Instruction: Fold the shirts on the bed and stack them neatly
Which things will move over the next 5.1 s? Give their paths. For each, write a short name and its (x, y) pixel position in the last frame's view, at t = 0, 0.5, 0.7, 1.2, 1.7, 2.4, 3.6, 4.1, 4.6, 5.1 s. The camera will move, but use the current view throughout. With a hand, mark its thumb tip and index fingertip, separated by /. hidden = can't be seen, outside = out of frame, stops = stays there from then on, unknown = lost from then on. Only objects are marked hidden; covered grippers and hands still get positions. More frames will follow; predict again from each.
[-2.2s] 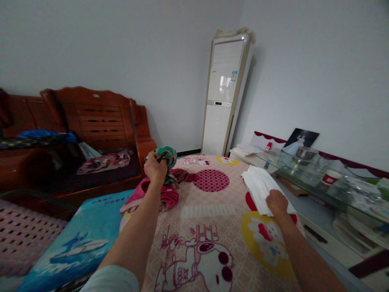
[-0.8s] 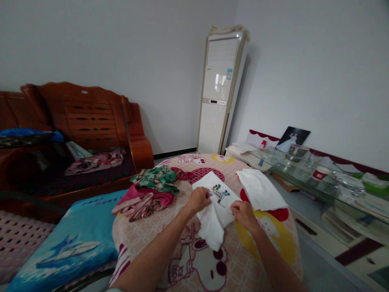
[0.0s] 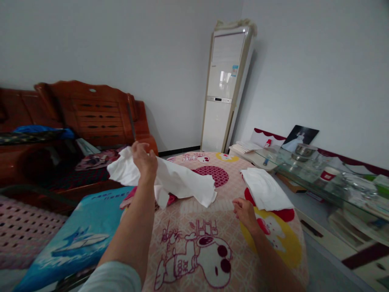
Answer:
white shirt with colorful print: (165, 176) (164, 185) (164, 185) (161, 179) (161, 181) (154, 187) hidden hidden hidden hidden
plain white shirt: (265, 189) (265, 189) (265, 189) (265, 189) (264, 187) (222, 199) (158, 182) (155, 186) (155, 184) (129, 191)
left hand: (150, 149)/(149, 143) (184, 178)/(187, 173) (184, 177)/(186, 173) (151, 155)/(152, 154) (161, 165)/(163, 158) (219, 181)/(222, 179) (158, 150)/(158, 148) (172, 176)/(173, 177) (178, 179)/(179, 177) (156, 167)/(158, 165)
right hand: (235, 205)/(231, 205) (246, 205)/(243, 206) (246, 206)/(243, 208) (257, 200)/(254, 200) (272, 196)/(269, 197) (244, 189)/(242, 189) (241, 201)/(241, 204) (241, 203)/(240, 207) (249, 203)/(246, 206) (272, 198)/(267, 198)

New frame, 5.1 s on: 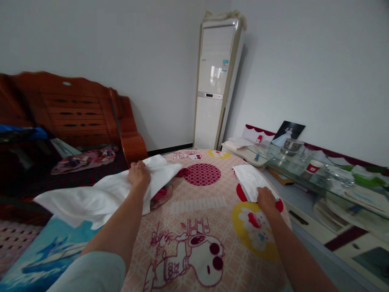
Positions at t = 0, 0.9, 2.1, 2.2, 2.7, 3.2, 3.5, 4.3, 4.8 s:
plain white shirt: (109, 195) (77, 212) stops
white shirt with small dark logo: (253, 182) (190, 210) (160, 181) (163, 193) (158, 190) (160, 188) (161, 191) (156, 188) (156, 188)
gray shirt with red trim: hidden (254, 184) (254, 184) (254, 184) (254, 184) (254, 184) (254, 184) (224, 180) (211, 197)
left hand: (143, 167)/(145, 165) (191, 179)/(194, 180) (156, 149)/(143, 134) (168, 162)/(160, 147) (175, 191)/(179, 189) (148, 163)/(145, 153) (162, 184)/(163, 179) (163, 184)/(164, 179) (193, 185)/(195, 185)
right hand: (262, 192)/(258, 192) (212, 219)/(210, 222) (224, 205)/(222, 207) (224, 205)/(222, 207) (224, 206)/(222, 207) (224, 205)/(221, 207) (245, 194)/(242, 194) (230, 193)/(229, 194) (223, 203)/(222, 207)

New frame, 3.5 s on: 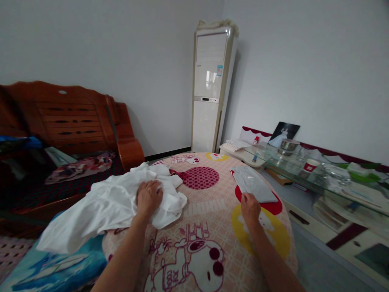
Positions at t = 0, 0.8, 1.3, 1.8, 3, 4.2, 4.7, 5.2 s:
white shirt with small dark logo: (159, 195) (151, 193) stops
gray shirt with red trim: (253, 184) (222, 182) (210, 200) (210, 201) hidden (140, 185) (171, 201) (191, 195)
left hand: (161, 189)/(161, 184) (161, 189)/(162, 184) (191, 189)/(194, 188) (207, 196)/(207, 194) unknown
right hand: (244, 195)/(241, 196) (229, 195)/(227, 196) (222, 206)/(221, 209) (236, 201)/(234, 204) (235, 202)/(233, 206) (216, 209)/(222, 194) (235, 199)/(230, 198) (232, 203)/(229, 196)

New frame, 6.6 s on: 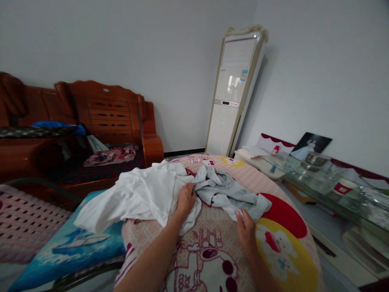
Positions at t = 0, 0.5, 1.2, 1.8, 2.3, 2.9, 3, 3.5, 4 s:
gray shirt with red trim: (229, 193) (228, 202) (228, 205) (229, 206) (228, 203) (228, 207) (227, 208) (225, 206) (224, 205)
left hand: (193, 193)/(196, 185) (196, 192)/(197, 188) (197, 189)/(197, 195) (207, 195)/(211, 195) (217, 209)/(218, 215) (202, 195)/(203, 192) (203, 194)/(203, 192) (204, 199)/(203, 193) (198, 198)/(196, 184)
right hand: (237, 213)/(235, 218) (225, 226)/(225, 234) (226, 223)/(225, 232) (227, 221)/(224, 218) (226, 223)/(219, 214) (260, 217)/(261, 216) (260, 217)/(258, 214) (230, 213)/(239, 199) (247, 210)/(246, 202)

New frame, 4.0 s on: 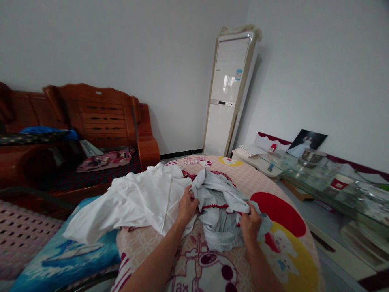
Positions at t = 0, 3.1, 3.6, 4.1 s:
gray shirt with red trim: (222, 207) (231, 190) (232, 193) (229, 197)
right hand: (246, 211)/(244, 202) (238, 202)/(239, 198) (237, 202)/(237, 198) (211, 218)/(209, 216)

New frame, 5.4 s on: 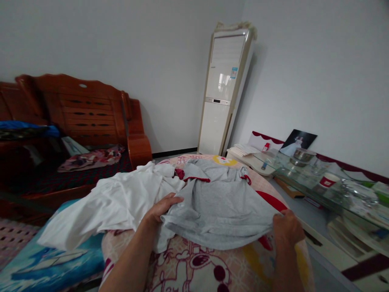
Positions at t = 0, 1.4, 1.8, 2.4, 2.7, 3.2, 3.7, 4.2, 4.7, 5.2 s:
gray shirt with red trim: (222, 204) (226, 205) (227, 204) (225, 204) (223, 206) (222, 208) (219, 205) (220, 208) stops
left hand: (184, 200)/(182, 202) (179, 192)/(179, 195) unknown
right hand: (281, 215)/(283, 211) (194, 229)/(193, 219) (198, 232)/(194, 235) (191, 237)/(187, 235) (199, 247)/(191, 251) (194, 271)/(178, 262) (195, 268)/(179, 261) (192, 269)/(179, 257) (253, 211)/(250, 207) (277, 228)/(284, 233)

